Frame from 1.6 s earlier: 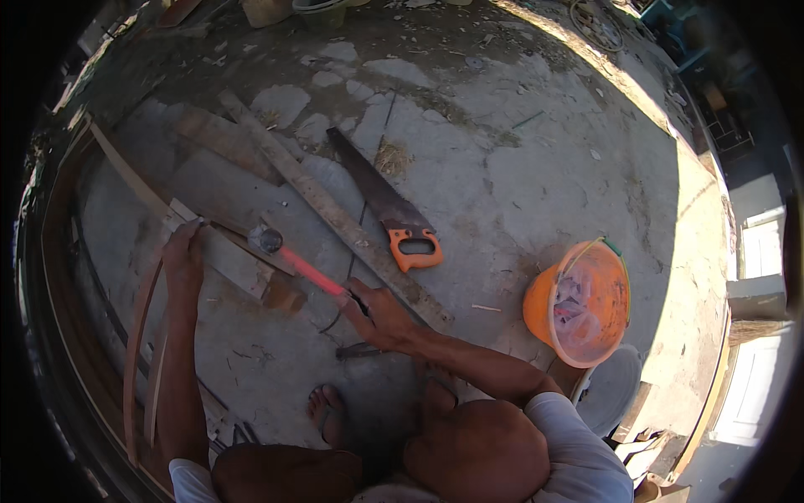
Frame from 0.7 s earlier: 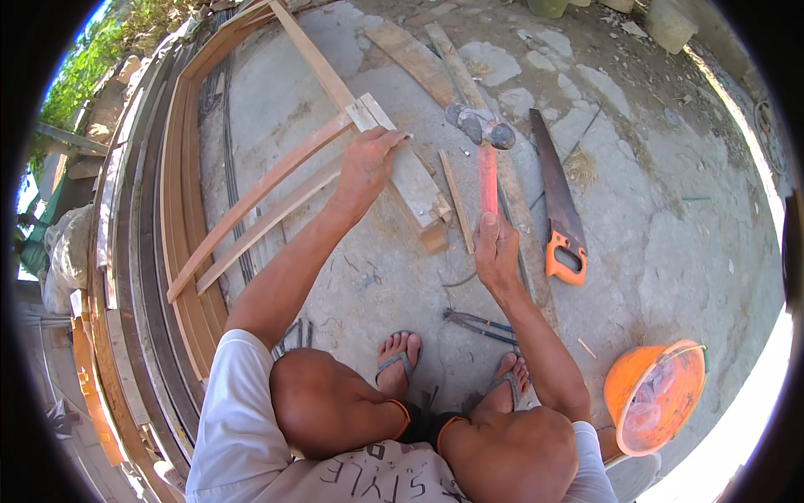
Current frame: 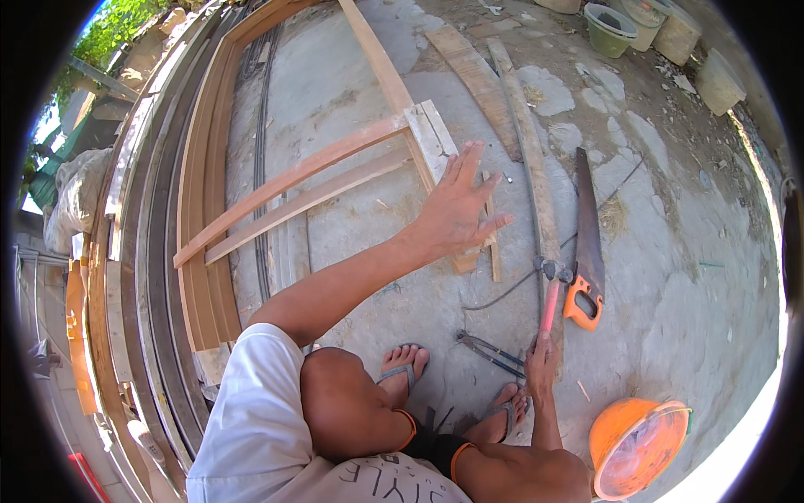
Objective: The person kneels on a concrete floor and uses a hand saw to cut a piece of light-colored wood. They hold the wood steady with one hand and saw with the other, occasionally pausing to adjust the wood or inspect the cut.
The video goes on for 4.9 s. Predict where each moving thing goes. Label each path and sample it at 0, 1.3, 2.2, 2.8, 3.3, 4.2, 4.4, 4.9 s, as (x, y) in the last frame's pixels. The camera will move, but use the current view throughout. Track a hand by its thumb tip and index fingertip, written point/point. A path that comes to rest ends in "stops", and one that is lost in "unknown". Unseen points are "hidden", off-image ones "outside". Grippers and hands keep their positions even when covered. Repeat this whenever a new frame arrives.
hammer with red handle: (550, 306) (542, 320) (526, 323) (540, 318) (548, 270) (558, 238) (546, 269) (564, 320)
long metal nail: (446, 153) (446, 153) (446, 153) (454, 149) (461, 144) (447, 149) (430, 138) (401, 145)
left hand: (508, 223)/(497, 168) (474, 186)/(482, 175) (524, 183)/(490, 188) (469, 187)/(467, 171) (471, 146)/(464, 140) (503, 141)/(474, 147) (428, 73)/(421, 107) (392, 126)/(387, 118)
right hand: (544, 330)/(533, 350) (535, 345)/(525, 352) (519, 354)/(512, 363) (532, 346)/(528, 354) (544, 300)/(535, 310) (530, 262)/(520, 275) (522, 300)/(519, 314) (557, 345)/(562, 344)

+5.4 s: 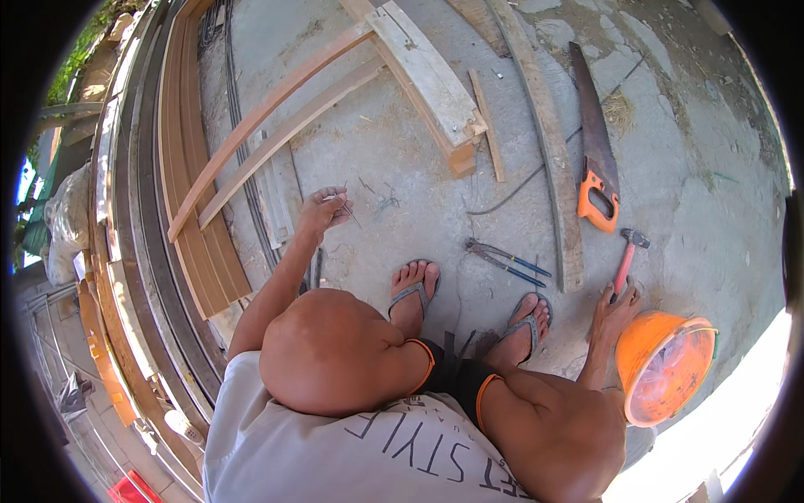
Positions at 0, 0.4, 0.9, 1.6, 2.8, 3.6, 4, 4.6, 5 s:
hand saw with orange handle: (597, 145) (597, 145) (597, 145) (597, 143) (477, 103) (427, 35) (492, 109) (463, 73) (509, 149)
long metal nail: (349, 210) (415, 233) (671, 352) hidden hidden hidden hidden hidden hidden
left hand: (343, 199)/(340, 193) (402, 213)/(409, 208) (391, 151)/(387, 128) (341, 17)/(325, 25) (344, 26)/(343, 52) (346, 23)/(349, 51) stops
right hand: (612, 289)/(629, 279) (490, 231)/(483, 226) (670, 359)/(695, 351) (593, 215)/(598, 202) (538, 242)/(552, 230) (458, 78)/(464, 86) (561, 232)/(555, 215) (524, 164)/(527, 169) (571, 286)/(569, 269)

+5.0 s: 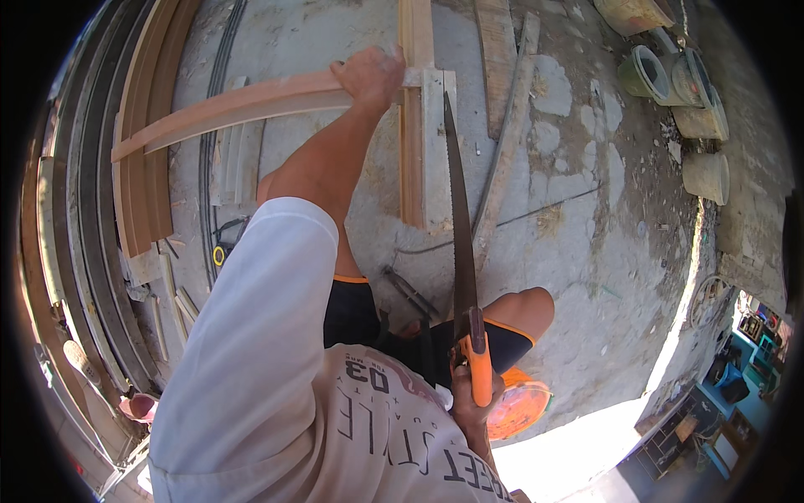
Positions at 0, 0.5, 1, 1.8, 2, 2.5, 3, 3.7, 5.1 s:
hand saw with orange handle: (464, 264) (465, 255) (461, 235) (461, 165) (461, 183) (457, 157) (459, 133) (462, 212) (466, 191)
right hand: (463, 358)/(464, 346) (463, 350)/(463, 339) (459, 343)/(457, 332) (462, 268)/(457, 266) (463, 291)/(460, 283) (460, 251)/(457, 255) (463, 222)/(464, 236) (464, 304)/(463, 301) (475, 283)/(472, 288)

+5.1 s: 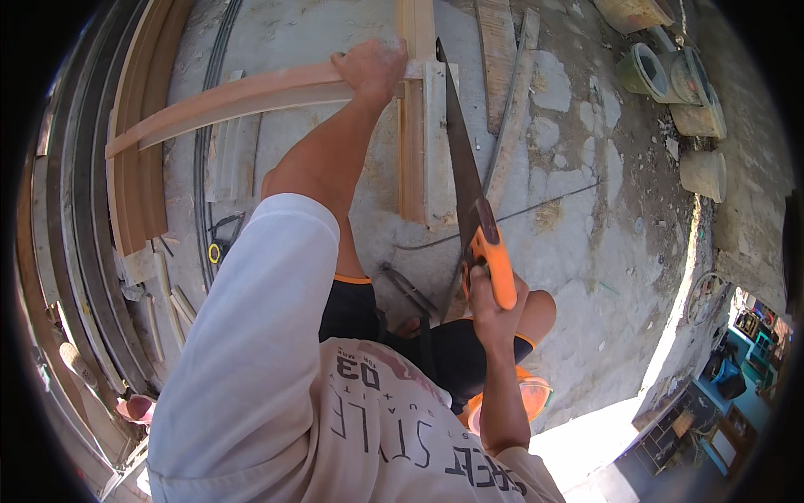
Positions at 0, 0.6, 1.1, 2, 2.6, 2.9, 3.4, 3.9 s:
hand saw with orange handle: (466, 182) (460, 155) (468, 213) (463, 281) (467, 283) (459, 180) (460, 133) (460, 141)
right hand: (477, 276)/(474, 282) (472, 257)/(469, 262) (473, 305)/(469, 295) (465, 366)/(466, 350) (470, 358)/(470, 339) (462, 280)/(460, 278) (465, 224)/(466, 235) (466, 244)/(463, 247)

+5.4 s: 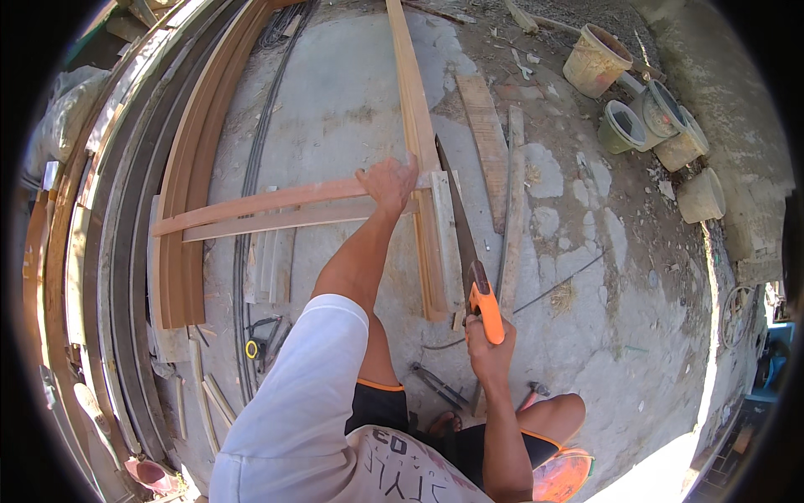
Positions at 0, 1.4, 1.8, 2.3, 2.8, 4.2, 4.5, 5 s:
hand saw with orange handle: (466, 245) (474, 310) (470, 273) (472, 286) (472, 307) (481, 366) (467, 272) (471, 294)
right hand: (473, 320)/(472, 326) (482, 389)/(482, 386) (483, 361)/(482, 366) (484, 371)/(482, 371) (473, 382)/(475, 376) (489, 442)/(487, 429) (477, 362)/(477, 366) (481, 372)/(477, 375)

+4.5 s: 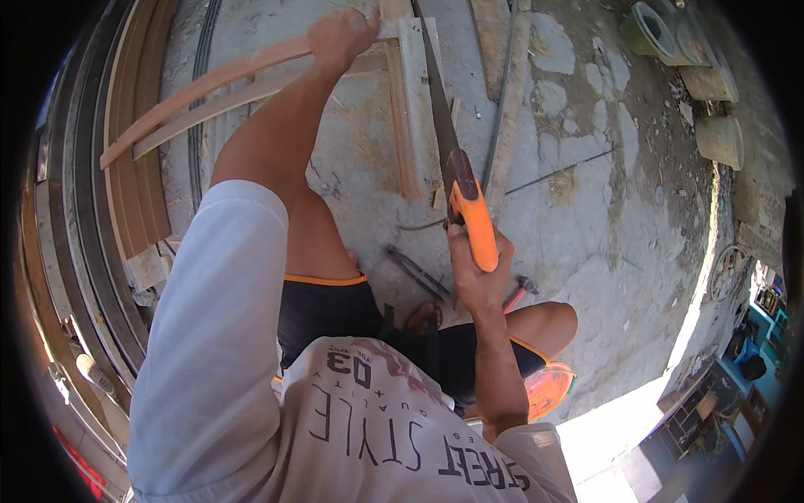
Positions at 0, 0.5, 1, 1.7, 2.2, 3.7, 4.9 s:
hand saw with orange handle: (447, 138) (451, 168) (453, 200) (447, 169) (449, 188) (460, 252) (469, 272)
right hand: (456, 257)/(456, 262) (461, 270)/(457, 271) (458, 300)/(459, 296) (456, 281)/(454, 280) (452, 292)/(450, 293) (475, 356)/(468, 341) (491, 381)/(476, 354)

